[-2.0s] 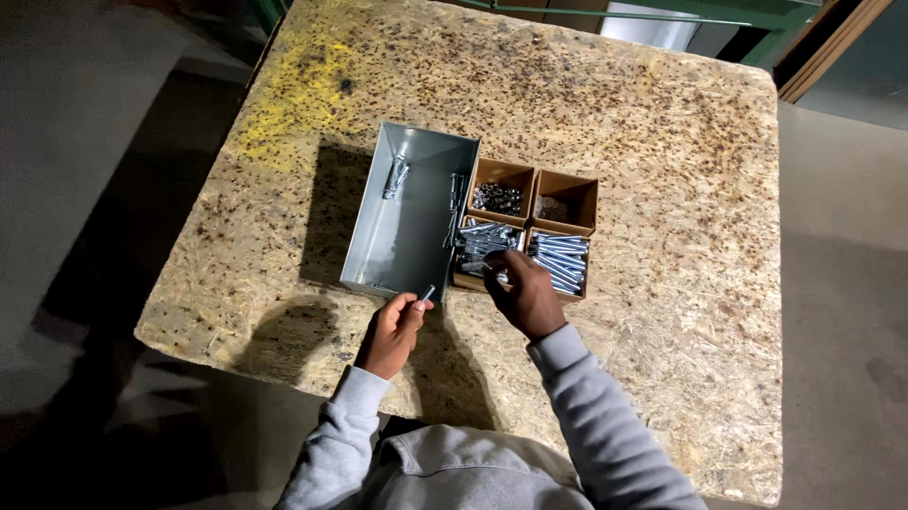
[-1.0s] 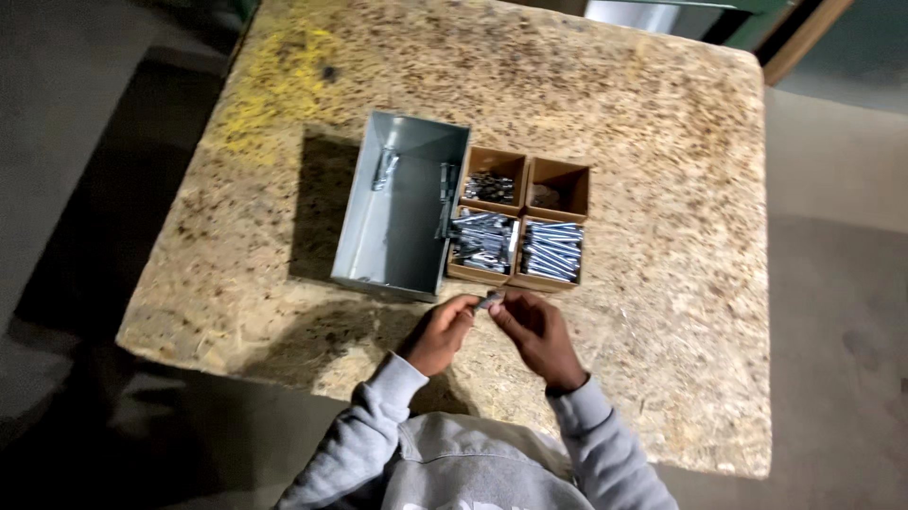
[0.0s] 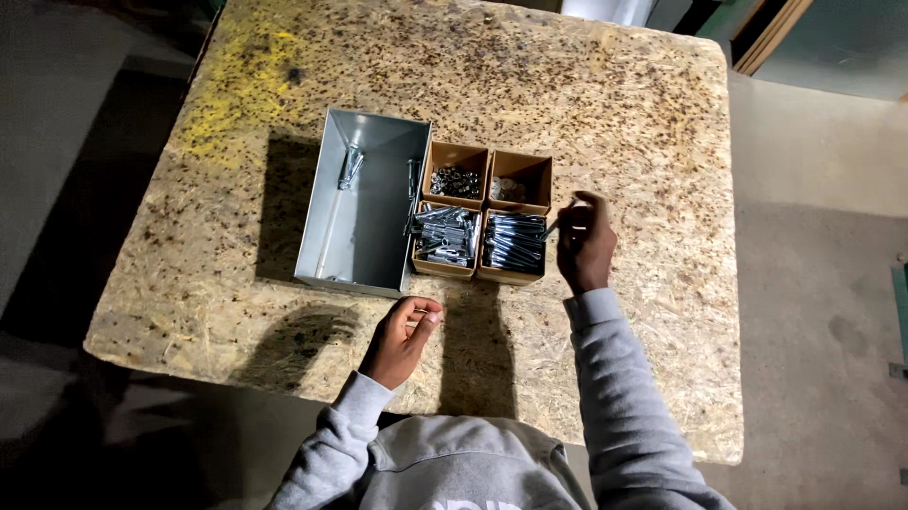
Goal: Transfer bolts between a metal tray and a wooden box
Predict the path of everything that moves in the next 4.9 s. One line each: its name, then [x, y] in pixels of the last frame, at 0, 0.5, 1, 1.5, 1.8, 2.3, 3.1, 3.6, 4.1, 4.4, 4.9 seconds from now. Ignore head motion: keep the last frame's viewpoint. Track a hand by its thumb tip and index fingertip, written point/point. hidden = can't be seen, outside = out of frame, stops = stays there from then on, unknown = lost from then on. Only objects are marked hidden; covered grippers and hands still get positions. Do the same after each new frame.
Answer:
bunch of silver bolts: [350, 167] [350, 167] [350, 167] [350, 167] [350, 167] [356, 164] [419, 265] [457, 285] [473, 257] [459, 253] [452, 255]
left hand: [433, 314]/[439, 311] [433, 313]/[440, 310] [429, 312]/[437, 309] [421, 309]/[429, 308] [415, 309]/[422, 307] [351, 169]/[361, 178] [402, 271]/[411, 270] [450, 291]/[450, 275] [452, 259]/[459, 255] [437, 253]/[447, 252] [431, 256]/[442, 256]
right hand: [563, 210]/[575, 193] [555, 239]/[554, 216] [546, 237]/[544, 213] [553, 249]/[555, 233] [555, 263]/[548, 231] [493, 355]/[487, 358] [499, 300]/[483, 309] [499, 273]/[496, 303] [501, 251]/[495, 264] [509, 243]/[500, 262] [484, 264]/[493, 231]

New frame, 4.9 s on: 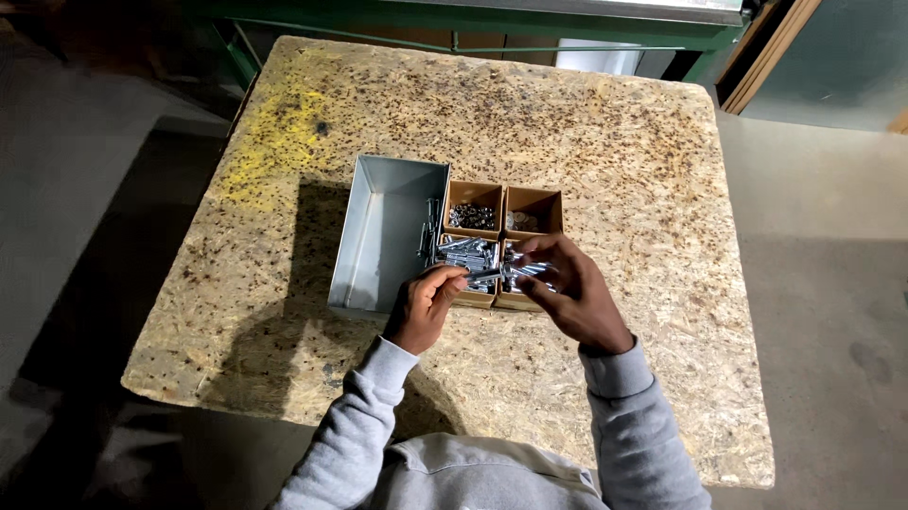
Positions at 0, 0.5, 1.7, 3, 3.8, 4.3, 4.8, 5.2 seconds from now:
bunch of silver bolts: [481, 276] [468, 287] [475, 285] [394, 300] [444, 302] [557, 263] [511, 271] hidden
left hand: [460, 279]/[470, 279] [457, 292]/[467, 302] [457, 291]/[461, 304] [386, 314]/[400, 318] [433, 316]/[440, 311] [380, 278]/[422, 271] [364, 304]/[404, 304] [412, 274]/[415, 282]
right hand: [512, 282]/[519, 252] [505, 289]/[505, 276] [522, 253]/[558, 223] [486, 282]/[486, 278] [476, 303]/[474, 299] [559, 273]/[566, 261] [502, 268]/[506, 264] [502, 276]/[507, 266]

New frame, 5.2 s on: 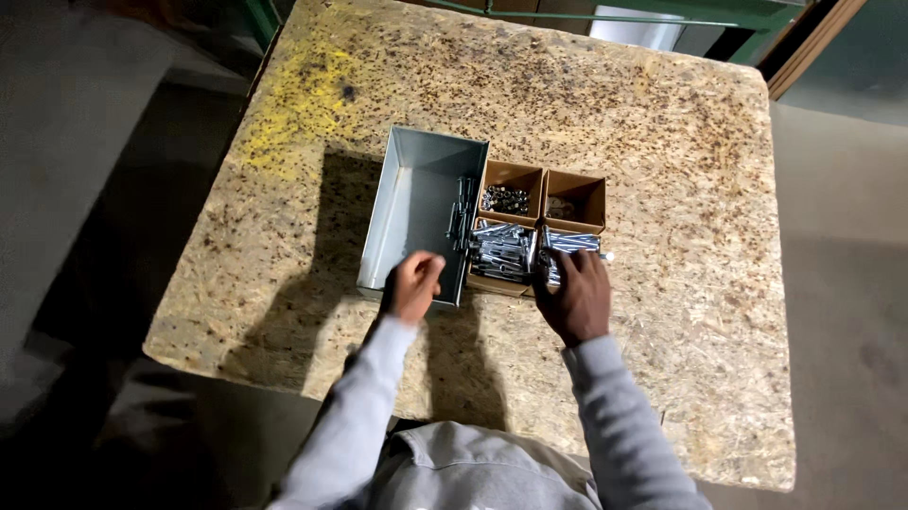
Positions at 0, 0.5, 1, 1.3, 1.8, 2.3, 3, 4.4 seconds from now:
small bunch of steel bolts: hidden hidden [473, 190] [517, 202] [532, 204] [527, 211] [506, 231] [510, 254]
left hand: [442, 258]/[444, 265] [441, 239]/[438, 238] [490, 204]/[491, 194] [537, 211]/[532, 193] [549, 204]/[546, 198] [543, 213]/[541, 206] [526, 231]/[525, 225] [507, 255]/[508, 253]
right hand: [538, 266]/[545, 257] [539, 347]/[540, 346] [522, 234]/[516, 254] [548, 192]/[535, 219] [566, 213]/[566, 210] [557, 213]/[561, 209] [549, 231]/[555, 211] [535, 266]/[532, 264]

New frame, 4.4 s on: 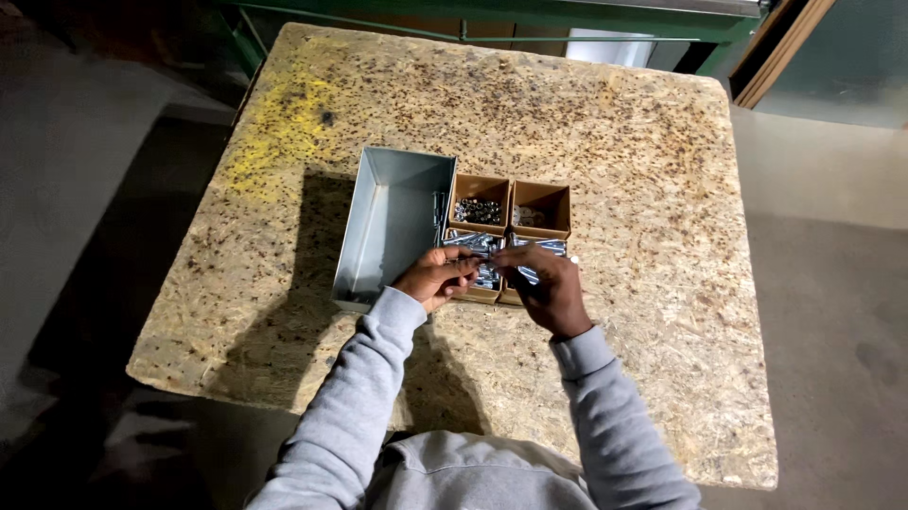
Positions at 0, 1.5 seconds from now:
small bunch of steel bolts: [475, 259] [416, 273]
left hand: [476, 262]/[477, 260] [415, 275]/[417, 277]
right hand: [496, 268]/[492, 266] [581, 248]/[522, 225]

